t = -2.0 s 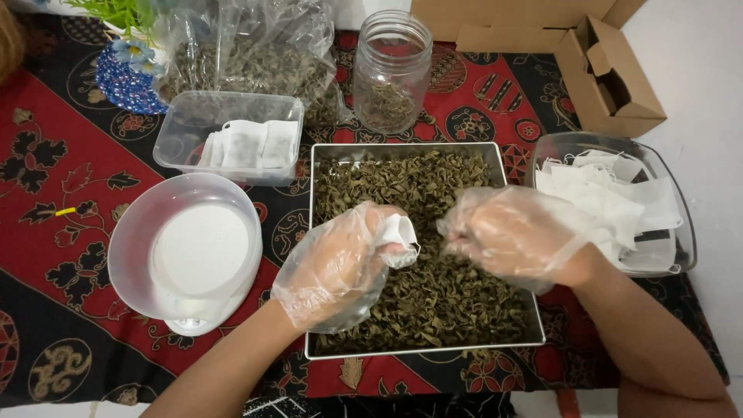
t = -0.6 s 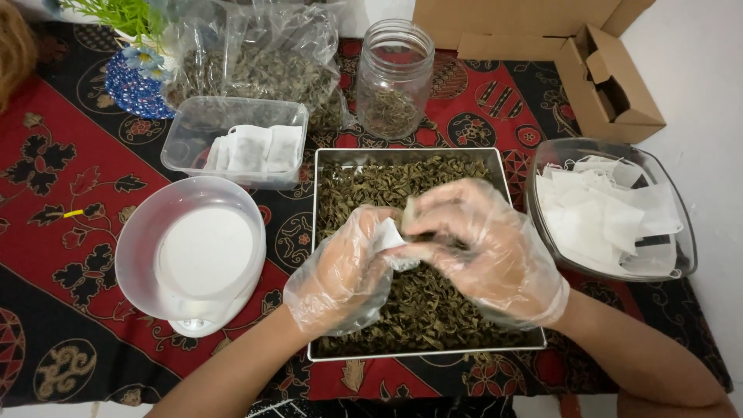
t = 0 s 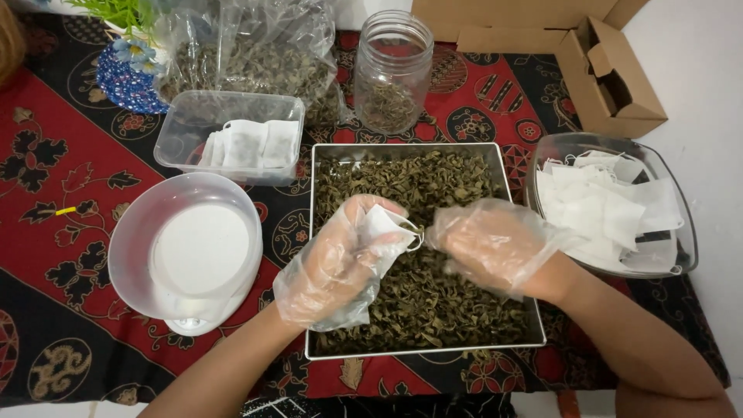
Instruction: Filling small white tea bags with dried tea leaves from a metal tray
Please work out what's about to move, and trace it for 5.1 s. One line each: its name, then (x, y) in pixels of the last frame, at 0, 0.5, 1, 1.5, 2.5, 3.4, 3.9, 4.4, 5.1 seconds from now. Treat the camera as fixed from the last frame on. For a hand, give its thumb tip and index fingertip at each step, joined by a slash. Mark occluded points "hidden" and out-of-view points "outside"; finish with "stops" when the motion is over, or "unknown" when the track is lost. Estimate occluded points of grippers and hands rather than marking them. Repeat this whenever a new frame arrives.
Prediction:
small white drawstring tea bag: (387, 233) (402, 249) (402, 242) (397, 246) (418, 273) (418, 284) (415, 260) (416, 257) (420, 265)
left hand: (384, 248)/(401, 217) (401, 270)/(411, 239) (397, 250)/(402, 235) (398, 249)/(408, 227) (399, 249)/(405, 254) (410, 259)/(424, 239) (409, 294)/(424, 247) (407, 271)/(415, 250) (351, 252)/(404, 272)
right hand: (472, 211)/(440, 229) (474, 217)/(442, 199) (431, 240)/(425, 223) (425, 254)/(414, 218) (418, 256)/(406, 224) (436, 292)/(433, 268) (457, 267)/(438, 264) (436, 272)/(435, 256) (447, 276)/(448, 275)

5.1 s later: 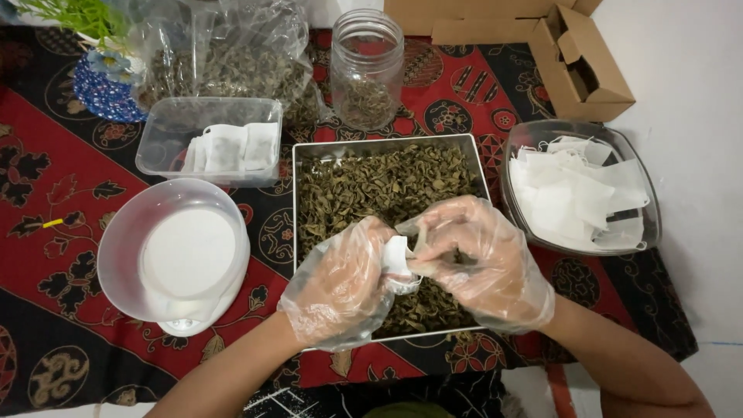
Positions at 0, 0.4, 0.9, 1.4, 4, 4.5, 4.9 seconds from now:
small white drawstring tea bag: (396, 255) (390, 253) (384, 245) (390, 295) (390, 250) (393, 254) (395, 256)
left hand: (333, 248)/(384, 263) (357, 232)/(381, 230) (390, 251)/(394, 260) (371, 256)/(384, 249) (393, 264)/(383, 235) (391, 270)/(378, 236) (348, 238)/(384, 244)
right hand: (418, 264)/(418, 263) (404, 270)/(405, 258) (427, 252)/(402, 239) (468, 220)/(444, 218) (419, 271)/(422, 270) (425, 253)/(425, 238) (423, 259)/(413, 241)

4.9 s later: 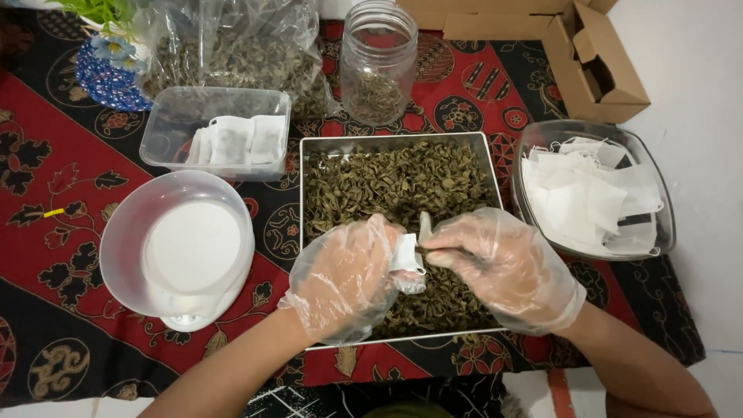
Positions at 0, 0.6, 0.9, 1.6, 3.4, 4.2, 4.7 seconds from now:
left hand: (356, 234)/(394, 241) (366, 232)/(389, 256) (408, 265)/(397, 247) (400, 250)/(398, 253) (395, 259)/(394, 242) (405, 264)/(405, 249) (395, 266)/(406, 259)
right hand: (435, 258)/(426, 240) (405, 280)/(402, 253) (427, 260)/(427, 246) (440, 255)/(424, 247) (473, 235)/(443, 210) (435, 261)/(436, 249) (432, 256)/(434, 240)

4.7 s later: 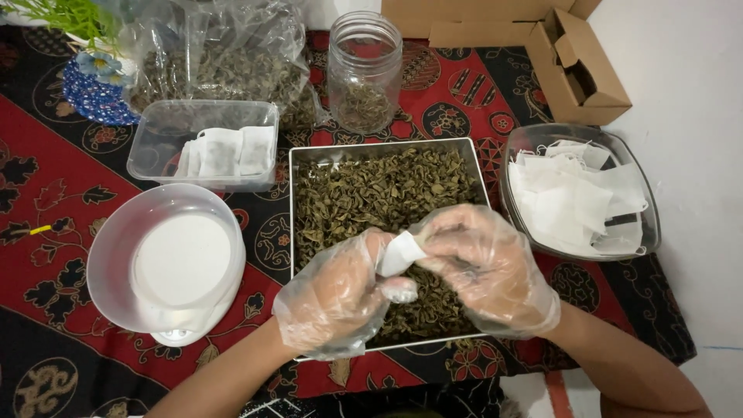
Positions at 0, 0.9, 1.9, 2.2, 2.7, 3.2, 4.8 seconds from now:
small white drawstring tea bag: (399, 254) (399, 245) (383, 241) (392, 246) (397, 251) (397, 251) (385, 235)
left hand: (386, 272)/(396, 265) (395, 263)/(395, 247) (391, 261)/(392, 234) (384, 260)/(390, 242) (382, 267)/(387, 256) (375, 273)/(387, 262) (383, 253)/(393, 237)
right hand: (419, 262)/(421, 246) (439, 257)/(425, 245) (428, 264)/(426, 259) (445, 238)/(439, 217) (425, 251)/(434, 235) (412, 271)/(416, 255) (471, 231)/(439, 237)

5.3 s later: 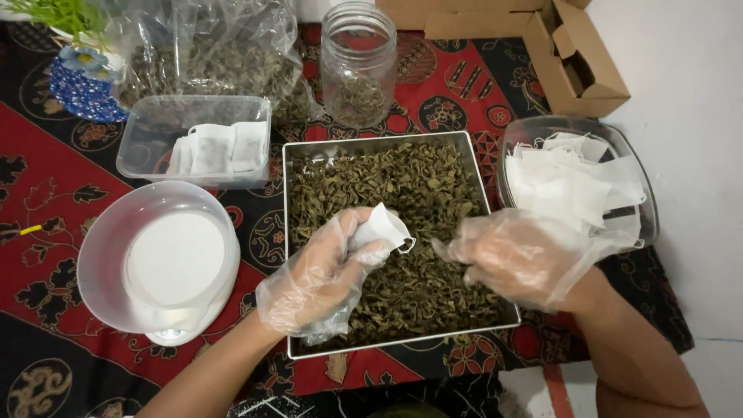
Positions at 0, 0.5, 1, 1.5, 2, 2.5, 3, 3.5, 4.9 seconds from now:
small white drawstring tea bag: (381, 229) (387, 237) (394, 243) (389, 236) (388, 235) (392, 254) (393, 272) (388, 275) (393, 234)
left hand: (375, 249)/(386, 221) (386, 255)/(395, 222) (378, 259)/(395, 222) (377, 257)/(392, 223) (380, 247)/(388, 228) (384, 250)/(390, 239) (379, 259)/(388, 259) (382, 267)/(395, 267) (368, 252)/(384, 226)
right hand: (496, 251)/(474, 235) (434, 224)/(424, 219) (433, 237)/(429, 212) (427, 237)/(424, 227) (418, 252)/(418, 230) (419, 251)/(421, 244) (419, 265)/(401, 260) (404, 280)/(395, 269) (449, 228)/(443, 217)

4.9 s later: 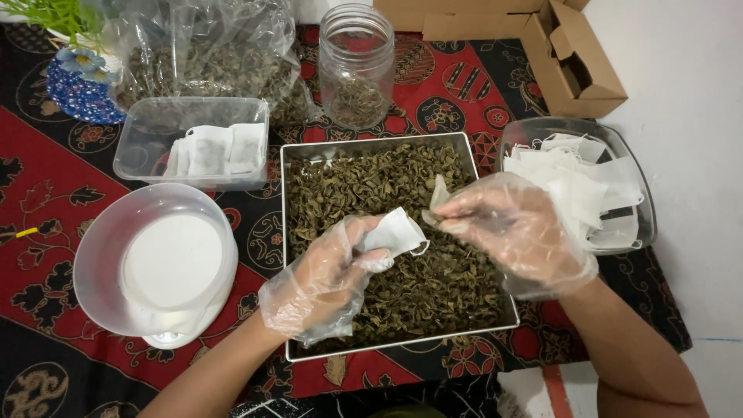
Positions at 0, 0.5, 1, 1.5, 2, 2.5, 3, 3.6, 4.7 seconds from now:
small white drawstring tea bag: (392, 235) (398, 245) (398, 249) (393, 240) (389, 254) (391, 258) (389, 267) (390, 277) (383, 231)
left hand: (368, 253)/(384, 227) (373, 261)/(393, 238) (375, 260)/(401, 237) (377, 255)/(390, 231) (360, 263)/(369, 245) (370, 263)/(379, 253) (378, 256)/(386, 256) (380, 261)/(388, 260) (380, 253)/(381, 231)
right hand: (449, 229)/(442, 218) (440, 240)/(428, 243) (429, 243)/(426, 240) (420, 243)/(428, 239) (415, 240)/(416, 243) (404, 262)/(410, 256) (409, 272)/(405, 265) (418, 269)/(392, 268) (450, 227)/(434, 224)

